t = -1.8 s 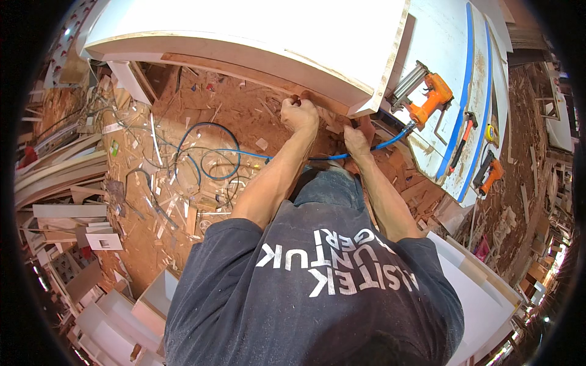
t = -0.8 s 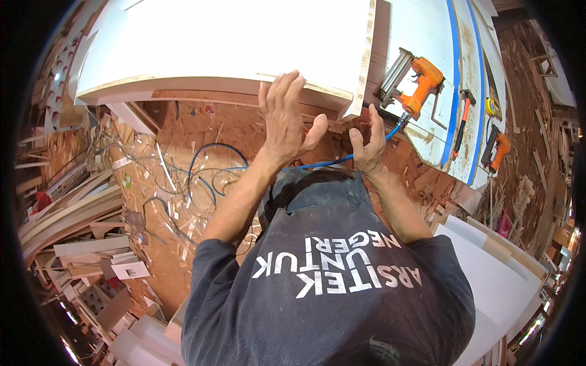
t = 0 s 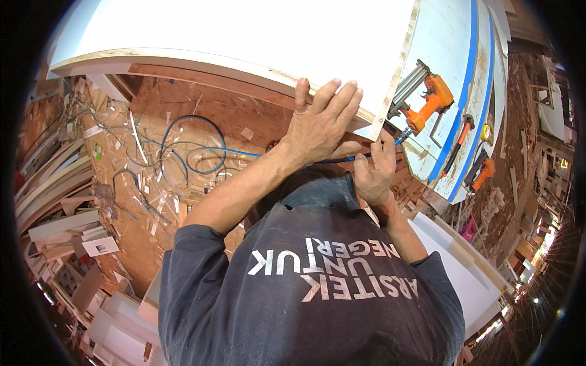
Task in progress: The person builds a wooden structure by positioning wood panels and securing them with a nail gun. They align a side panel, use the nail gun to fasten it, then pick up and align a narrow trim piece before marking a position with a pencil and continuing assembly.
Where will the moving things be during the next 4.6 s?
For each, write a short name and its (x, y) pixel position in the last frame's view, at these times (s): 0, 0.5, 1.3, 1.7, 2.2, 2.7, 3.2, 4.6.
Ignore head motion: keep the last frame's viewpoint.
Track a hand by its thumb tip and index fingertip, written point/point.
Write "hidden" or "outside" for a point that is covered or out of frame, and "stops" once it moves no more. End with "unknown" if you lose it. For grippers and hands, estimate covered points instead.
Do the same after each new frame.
orange pneumatic nail gun with blue hose: (427, 97) (427, 97) (431, 114) (402, 167) (397, 164) (394, 162) (427, 98) (423, 116)
long narrow plywood strip: (236, 86) (236, 86) (236, 86) (236, 86) (236, 86) (236, 86) (236, 86) (501, 79)
left hand: (361, 146)/(356, 94) (360, 137)/(347, 91) (346, 138)/(338, 87) (342, 137)/(335, 83) (341, 136)/(337, 84) (341, 137)/(335, 83) (333, 127)/(303, 81) (346, 127)/(341, 116)
right hand: (365, 156)/(370, 126) (359, 158)/(371, 125) (430, 114)/(429, 113) (402, 177)/(394, 161) (398, 173)/(389, 160) (397, 172)/(388, 161) (431, 97)/(426, 92) (384, 126)/(398, 103)

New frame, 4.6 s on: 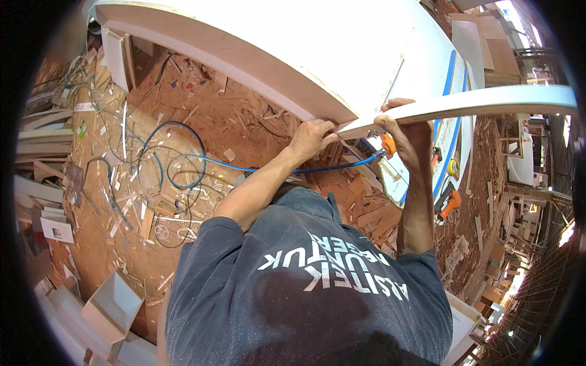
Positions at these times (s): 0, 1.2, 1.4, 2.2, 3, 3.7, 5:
orange pneumatic nail gun with blue hose: (386, 144) (386, 144) (386, 144) (386, 144) (393, 127) (387, 174) (378, 164)
long narrow plywood strip: (462, 102) (447, 115) (446, 111) (453, 142) (331, 22) (206, 9) (239, 46)
left hand: (337, 139)/(333, 130) (326, 140)/(324, 134) (327, 139)/(323, 134) (326, 144)/(318, 145) (318, 139)/(314, 135) (318, 134)/(307, 129) (314, 136)/(301, 132)
right hand: (376, 120)/(386, 106) (347, 135)/(358, 124) (347, 138)/(360, 121) (338, 112)/(333, 118) (400, 129)/(400, 136) (367, 175)/(361, 170) (353, 172)/(345, 167)

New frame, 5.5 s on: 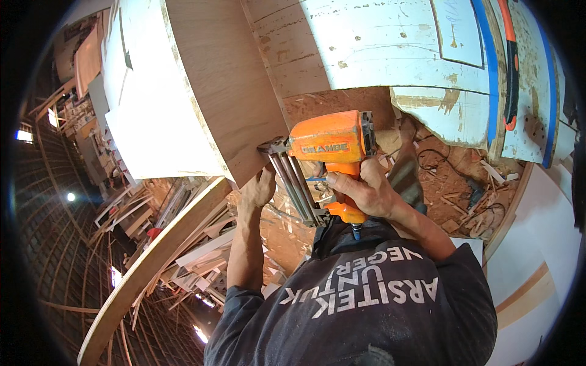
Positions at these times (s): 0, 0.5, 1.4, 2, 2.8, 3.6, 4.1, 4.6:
orange pneumatic nail gun with blue hose: (330, 157) (333, 156) (208, 228) (88, 145) (145, 100) (137, 118) stops
long narrow plywood strip: (151, 259) (153, 258) (170, 280) (166, 242) (134, 187) (114, 168) (123, 168) (124, 165)
left hand: (270, 159)/(269, 153) (274, 161)/(272, 153) (198, 244)/(200, 239) (191, 249)/(192, 237) (145, 190)/(147, 184) (162, 166)/(156, 162) (158, 166)/(154, 162) (160, 164)/(159, 159)
right hand: (331, 176)/(322, 165) (334, 175)/(325, 163) (224, 211)/(209, 155) (77, 114)/(88, 109) (144, 86)/(148, 78) (125, 190)/(122, 188) stops

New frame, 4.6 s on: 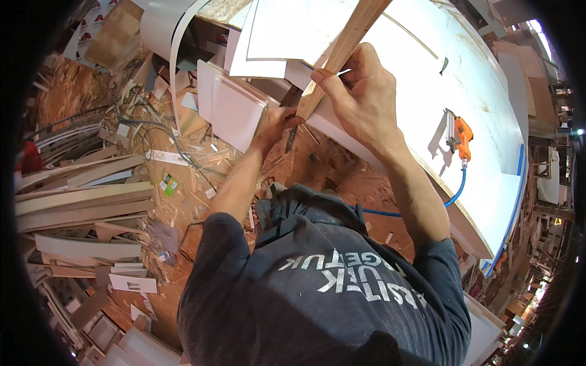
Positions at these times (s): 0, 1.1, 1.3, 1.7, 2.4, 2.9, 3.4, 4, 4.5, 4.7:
long narrow plywood strip: (346, 44) (333, 46) (277, 36) (254, 30) (378, 23) (390, 33) (395, 42) (382, 46) stops
left hand: (300, 120)/(302, 109) (309, 118)/(302, 104) (306, 119)/(298, 106) (304, 119)/(297, 109) (314, 119)/(304, 102) (303, 118)/(306, 107) (302, 120)/(304, 107) (316, 118)/(306, 113) stops
right hand: (317, 73)/(341, 66) (352, 75)/(343, 85) (333, 92)/(328, 104) (327, 83)/(319, 97) (314, 96)/(320, 86) stops

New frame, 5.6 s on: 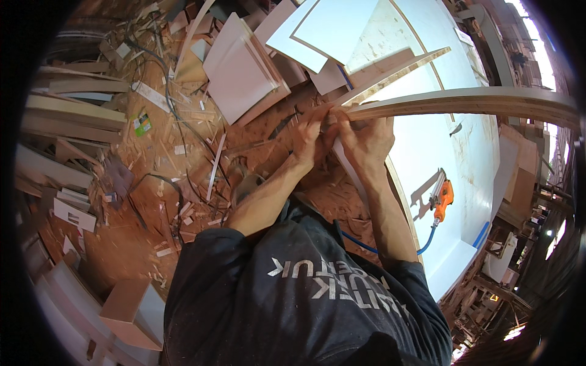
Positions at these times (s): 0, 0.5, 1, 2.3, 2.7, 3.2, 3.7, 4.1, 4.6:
orange pneumatic nail gun with blue hose: (441, 196) (441, 196) (441, 196) (441, 196) (441, 196) (437, 191) (491, 180) (428, 20) (366, 51)
long narrow plywood strip: (449, 102) (364, 50) outside (158, 24) (167, 10) (280, 18) (475, 127) (486, 195) (456, 199)
left hand: (337, 124)/(331, 104) (327, 123)/(322, 103) (325, 119)/(318, 104) (353, 123)/(343, 109) (355, 121)/(343, 106) (356, 123)/(334, 108) (372, 136)/(342, 108) (379, 145)/(346, 112) (377, 153)/(349, 117)
right hand: (340, 115)/(369, 100) (346, 130)/(360, 128) (356, 119)/(348, 82) (362, 126)/(348, 95) (405, 127)/(408, 100) (436, 194)/(436, 196) (498, 179)/(491, 175) (461, 32)/(444, 29) (393, 48)/(376, 53)

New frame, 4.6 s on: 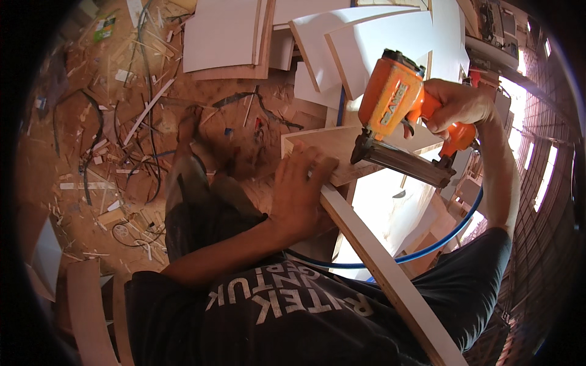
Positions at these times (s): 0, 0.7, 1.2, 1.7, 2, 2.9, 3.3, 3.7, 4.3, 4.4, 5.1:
orange pneumatic nail gun with blue hose: (407, 114) (409, 93) (449, 244) (393, 299) (436, 270) (308, 87) (312, 87) (289, 72) (282, 87) (279, 86) (262, 84)
long narrow plywood strip: (389, 274) (387, 282) (473, 156) (383, 204) (367, 218) stops
left hand: (340, 209)/(336, 161) (341, 210)/(331, 162) (368, 181)/(353, 156) (387, 251)/(391, 226) (418, 282)/(390, 279) (309, 84)/(307, 109) (314, 83)/(310, 105) (295, 70)/(292, 91) (286, 85)/(283, 102) (285, 85)/(281, 101) (274, 71)/(267, 92)
right hand: (432, 131)/(409, 116) (436, 114)/(409, 96) (451, 248)/(454, 234) (384, 301)/(392, 284) (372, 293)/(420, 268) (320, 226)/(355, 232) (320, 228)/(355, 234) (319, 231)/(354, 236) (318, 232)/(353, 237) (317, 231)/(353, 237) (313, 225)/(350, 235)

